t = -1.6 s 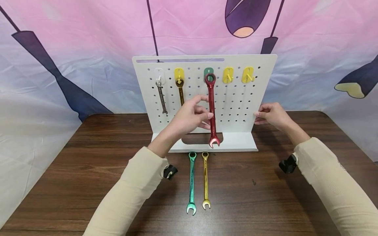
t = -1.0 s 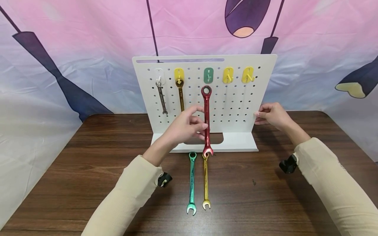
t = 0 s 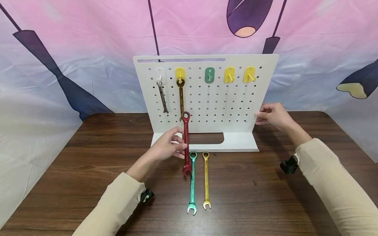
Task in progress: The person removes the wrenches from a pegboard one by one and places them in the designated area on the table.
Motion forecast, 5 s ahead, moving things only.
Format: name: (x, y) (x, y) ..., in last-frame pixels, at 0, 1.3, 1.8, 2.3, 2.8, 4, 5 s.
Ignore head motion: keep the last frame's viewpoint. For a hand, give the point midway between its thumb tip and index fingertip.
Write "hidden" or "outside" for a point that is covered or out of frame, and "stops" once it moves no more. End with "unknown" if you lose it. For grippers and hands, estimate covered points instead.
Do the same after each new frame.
red wrench: (187, 144) (177, 170) (175, 178) (175, 184) stops
left hand: (182, 141) (172, 166) (170, 173) (170, 180) (170, 180) (170, 157) (173, 133)

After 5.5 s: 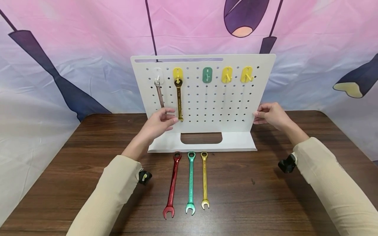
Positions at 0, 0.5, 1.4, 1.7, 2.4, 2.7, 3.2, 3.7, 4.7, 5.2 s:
gold wrench: (179, 100) (179, 100) (180, 100) (180, 100) (180, 101) (181, 101) (181, 103) (181, 106) stops
left hand: (171, 115) (174, 108) (174, 97) (175, 96) (174, 96) (174, 94) (175, 93) (174, 94) (175, 93) (175, 92)

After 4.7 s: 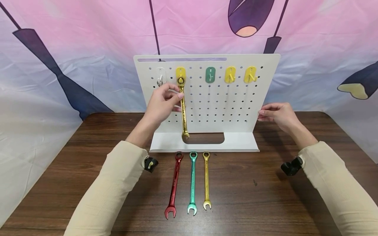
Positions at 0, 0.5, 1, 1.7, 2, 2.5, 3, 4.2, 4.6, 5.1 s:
gold wrench: (183, 108) (184, 106) (185, 106) (179, 123) (176, 133) (169, 149) (164, 164) (160, 181) stops
yellow pegboard hook: (181, 74) (181, 73) (183, 102) (185, 138) stops
left hand: (177, 93) (178, 91) (178, 92) (174, 108) (170, 118) (163, 133) (159, 149) (158, 166) (156, 167) (156, 148)

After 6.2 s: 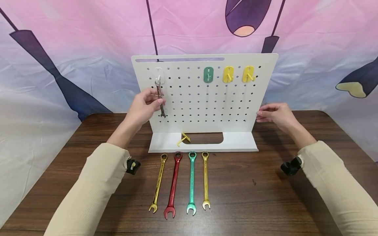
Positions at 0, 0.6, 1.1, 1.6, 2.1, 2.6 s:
small silver wrench: (161, 99) (159, 103) (159, 101) (153, 112) (149, 155) (146, 174)
left hand: (158, 97) (156, 98) (155, 92) (149, 105) (146, 149) (144, 169)

